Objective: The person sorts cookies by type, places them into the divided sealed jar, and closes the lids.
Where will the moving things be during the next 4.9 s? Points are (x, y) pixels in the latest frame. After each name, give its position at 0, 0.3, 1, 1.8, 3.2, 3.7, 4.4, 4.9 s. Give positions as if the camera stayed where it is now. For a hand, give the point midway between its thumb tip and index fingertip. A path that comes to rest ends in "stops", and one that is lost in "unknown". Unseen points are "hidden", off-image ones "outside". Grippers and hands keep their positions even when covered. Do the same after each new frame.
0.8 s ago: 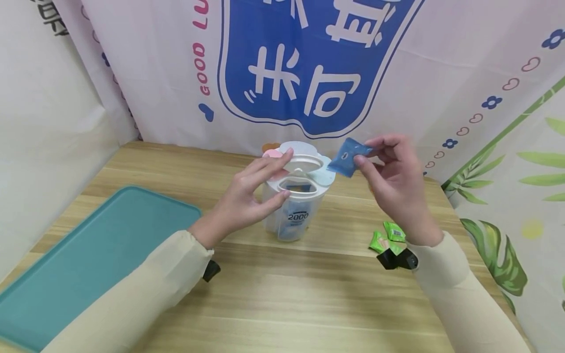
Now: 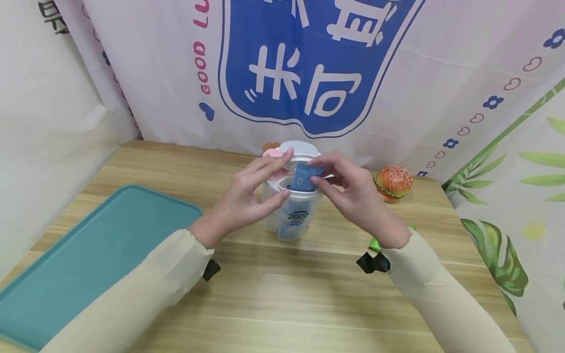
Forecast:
blue cookie packet: (305, 177) (303, 182) (299, 188) hidden hidden hidden hidden hidden
left hand: (283, 173) (283, 173) (283, 173) (283, 173) (284, 177) (283, 183) (284, 185) (283, 181)
right hand: (305, 175) (301, 181) (299, 191) (317, 161) (305, 182) (306, 192) (305, 196) (315, 176)

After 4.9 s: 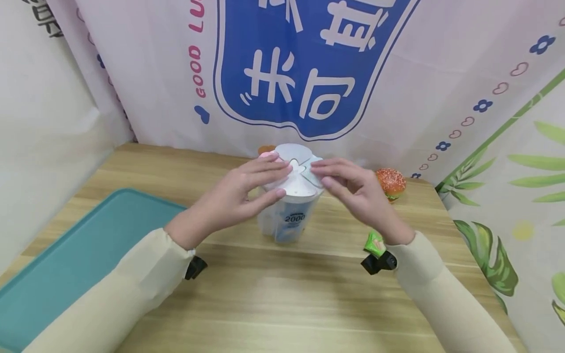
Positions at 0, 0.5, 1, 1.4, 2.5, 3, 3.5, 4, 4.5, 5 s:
left hand: (278, 182) (231, 171) (248, 206) (249, 203) (255, 166) (253, 165) (245, 157) (268, 171) (279, 194) (275, 194)
right hand: (310, 178) (322, 161) (313, 167) (315, 169) (318, 211) (315, 217) (330, 198) (306, 192) (299, 197) (302, 200)

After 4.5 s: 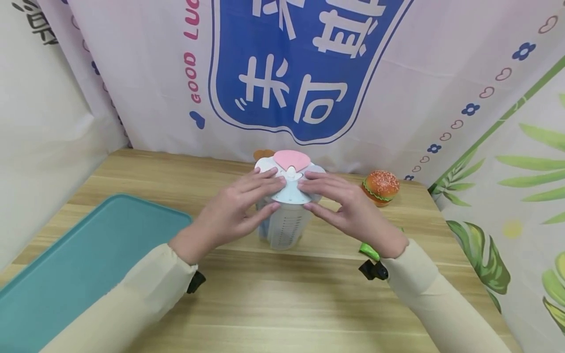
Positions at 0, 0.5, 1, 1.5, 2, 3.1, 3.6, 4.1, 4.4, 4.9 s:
left hand: (274, 197) (270, 197) (272, 195) (273, 192) (273, 184) stops
right hand: (294, 199) (297, 202) (299, 201) (299, 192) (303, 181) (302, 174) (318, 172) (346, 217) (361, 238) (365, 246)

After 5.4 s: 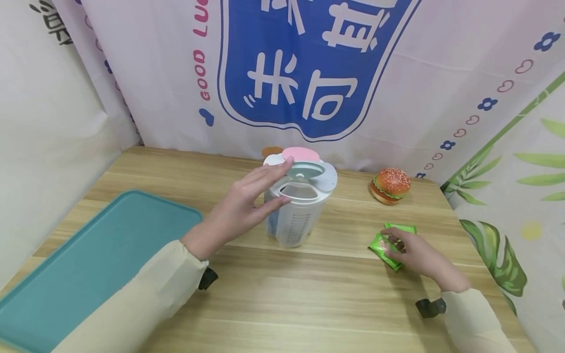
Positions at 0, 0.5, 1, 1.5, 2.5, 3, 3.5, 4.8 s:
green cookie packet: (385, 252) (386, 253) (387, 254) (376, 238) (330, 177) (304, 184) (297, 195) (290, 233)
right hand: (374, 243) (375, 246) (373, 242) (368, 226) (337, 172) (308, 185) (301, 199) (325, 191)

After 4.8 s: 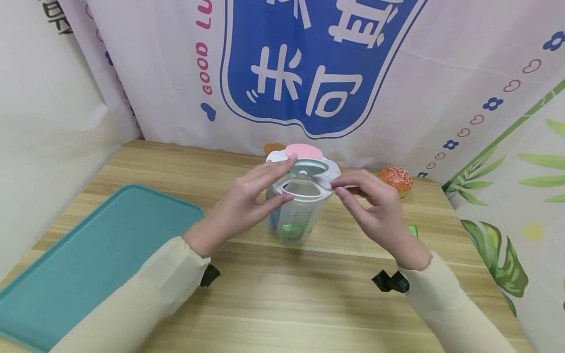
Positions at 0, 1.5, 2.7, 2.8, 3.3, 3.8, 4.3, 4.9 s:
green cookie packet: (412, 231) (400, 231) (408, 240) (408, 237) (392, 222) (372, 197) (355, 176) (314, 175)
right hand: (328, 189) (391, 226) (397, 232) (397, 231) (386, 218) (369, 193) (357, 173) (321, 175)

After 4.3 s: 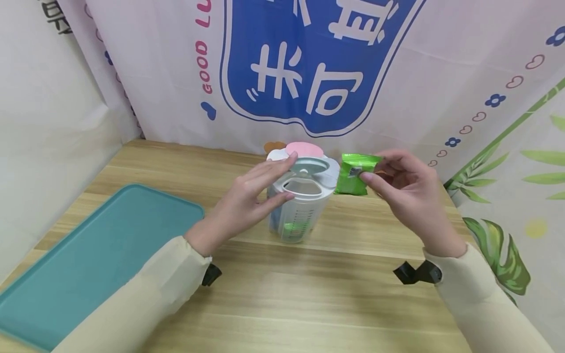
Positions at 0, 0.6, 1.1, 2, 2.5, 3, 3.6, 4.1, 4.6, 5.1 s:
green cookie packet: (356, 175) (315, 173) (309, 180) (301, 190) (299, 196) (296, 219) stops
right hand: (358, 171) (322, 174) (309, 180) (304, 193) (304, 195) (304, 195) (316, 185) (318, 166) (317, 167) (316, 171)

